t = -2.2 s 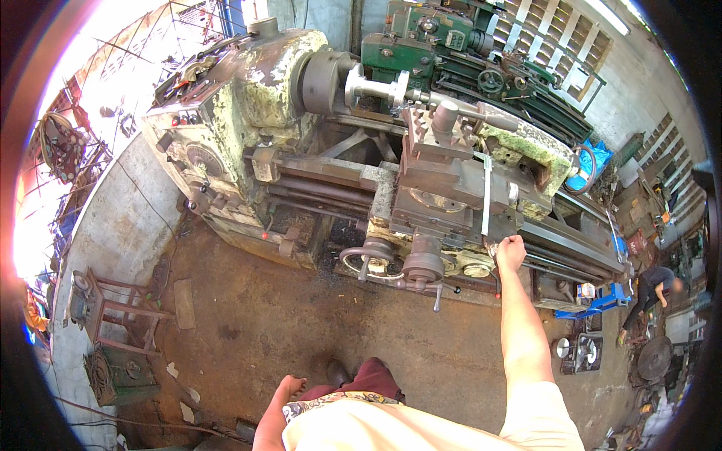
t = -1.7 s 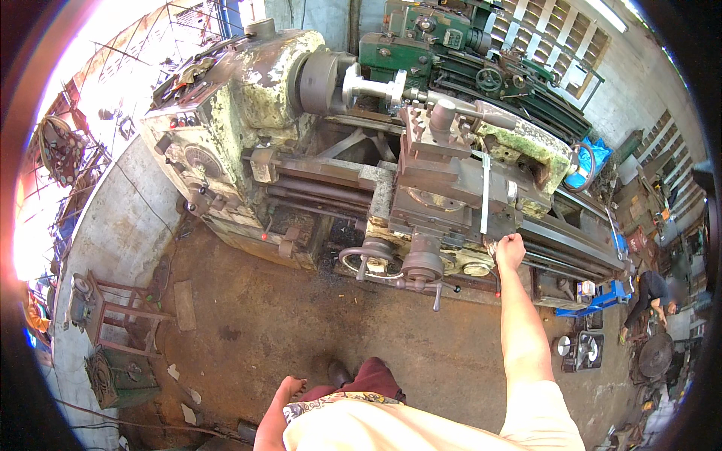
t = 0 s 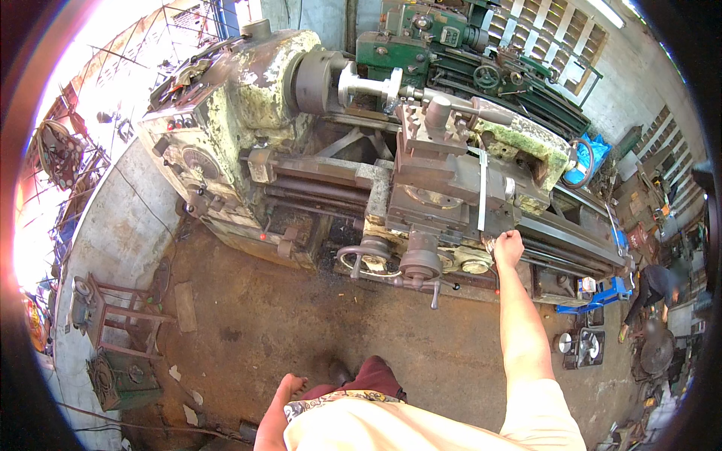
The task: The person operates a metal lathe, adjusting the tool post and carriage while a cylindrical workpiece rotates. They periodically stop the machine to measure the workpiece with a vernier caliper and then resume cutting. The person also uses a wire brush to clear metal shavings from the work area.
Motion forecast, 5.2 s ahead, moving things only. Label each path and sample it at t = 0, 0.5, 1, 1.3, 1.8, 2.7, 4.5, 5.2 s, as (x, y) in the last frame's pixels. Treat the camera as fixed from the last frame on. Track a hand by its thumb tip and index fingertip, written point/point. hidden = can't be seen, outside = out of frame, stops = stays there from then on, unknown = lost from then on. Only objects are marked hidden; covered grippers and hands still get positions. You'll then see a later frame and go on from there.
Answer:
left hand: (306, 379)/(302, 385) (219, 331)/(177, 289) (91, 400)/(71, 266) (103, 403)/(76, 271) (109, 406)/(76, 268) (362, 284)/(341, 272) (362, 256)/(329, 266) (361, 255)/(333, 265)
right hand: (504, 233)/(507, 235) (505, 232)/(508, 234) (505, 232)/(508, 235) (505, 232)/(508, 236) (505, 232)/(508, 236) (503, 241)/(506, 241) (503, 252)/(503, 253) (503, 252)/(503, 253)

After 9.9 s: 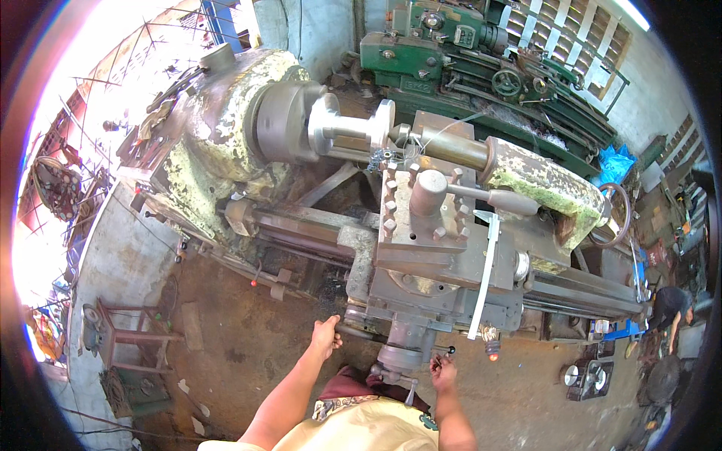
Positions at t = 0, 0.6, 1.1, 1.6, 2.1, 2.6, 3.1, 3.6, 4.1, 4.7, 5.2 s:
left hand: (338, 316)/(330, 322) (342, 330)/(319, 330) (343, 332)/(325, 327) (342, 325)/(328, 322) (342, 316)/(333, 322) stops
right hand: (445, 355)/(445, 354) (451, 350)/(446, 349) (451, 350)/(447, 349) (458, 347)/(451, 347) (460, 348)/(453, 348) (460, 347)/(453, 348) (473, 347)/(462, 347) (508, 353)/(502, 351) (505, 344)/(497, 351) stops

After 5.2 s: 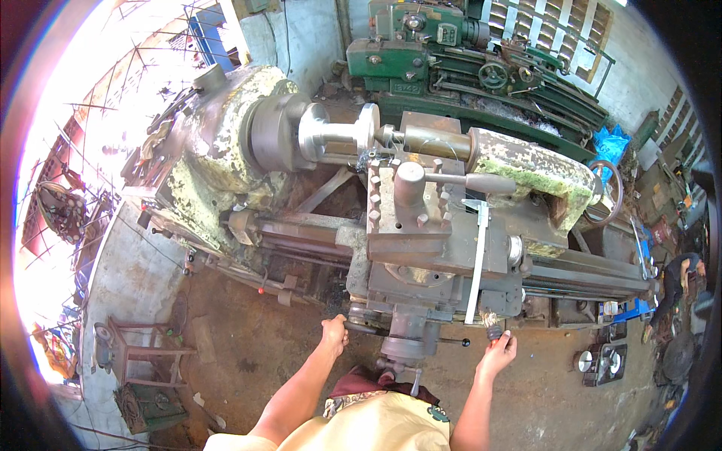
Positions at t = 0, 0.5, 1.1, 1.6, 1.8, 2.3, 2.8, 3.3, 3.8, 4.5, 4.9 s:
steel vernier caliper: (478, 260) (478, 260) (478, 260) (478, 260) (478, 260) (478, 260) (484, 255) (555, 235) (372, 161) (370, 159) (389, 136)
tangle of metal shavings: (370, 158) (370, 158) (370, 158) (370, 158) (370, 158) (370, 158) (370, 158) (370, 158) (370, 158) (368, 159) (379, 142)
left hand: (343, 317)/(342, 322) (344, 317)/(341, 322) (337, 316)/(332, 325) (340, 316)/(337, 330) (384, 342)/(384, 345) (362, 337)/(360, 333) (403, 346)/(404, 346) (317, 339)/(313, 340) (300, 342)/(296, 348) (287, 346)/(284, 354) (299, 348)/(296, 355)
right hand: (509, 331)/(502, 338) (510, 331)/(502, 338) (510, 331)/(502, 340) (511, 330)/(503, 338) (513, 331)/(505, 338) (512, 333)/(509, 338) (483, 291)/(483, 295) (549, 287)/(540, 289) (462, 196)/(451, 172) (420, 165)/(426, 162) (445, 144)/(451, 139)

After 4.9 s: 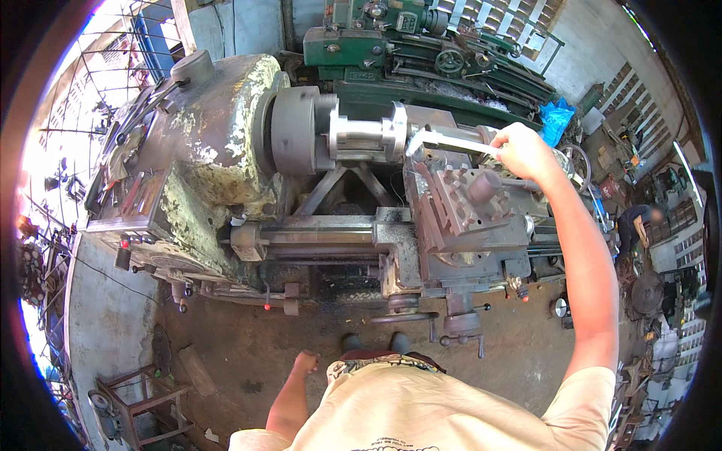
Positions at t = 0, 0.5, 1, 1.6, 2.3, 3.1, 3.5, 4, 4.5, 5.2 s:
steel vernier caliper: (453, 142) (487, 116) (503, 107) (522, 138) (538, 179) (498, 128) (537, 60) (563, 124) (537, 149) (474, 150)
tangle of metal shavings: (420, 142) (454, 123) hidden hidden hidden hidden hidden hidden hidden hidden
left hand: (319, 356)/(317, 363) (318, 355)/(318, 363) (321, 351)/(319, 361) (317, 360)/(314, 368) (322, 360)/(322, 367) (324, 376)/(324, 380) (323, 385)/(323, 388) (322, 379)/(322, 383) (323, 373)/(324, 378) (323, 386)/(325, 387)
right hand: (498, 152)/(498, 146) (530, 136)/(525, 133) (540, 134)/(538, 130) (562, 160)/(558, 155) (567, 191)/(565, 187) (535, 134)/(530, 129) (558, 83)/(560, 82) (583, 136)/(585, 132) (574, 156)/(575, 151) (512, 147)/(503, 142)

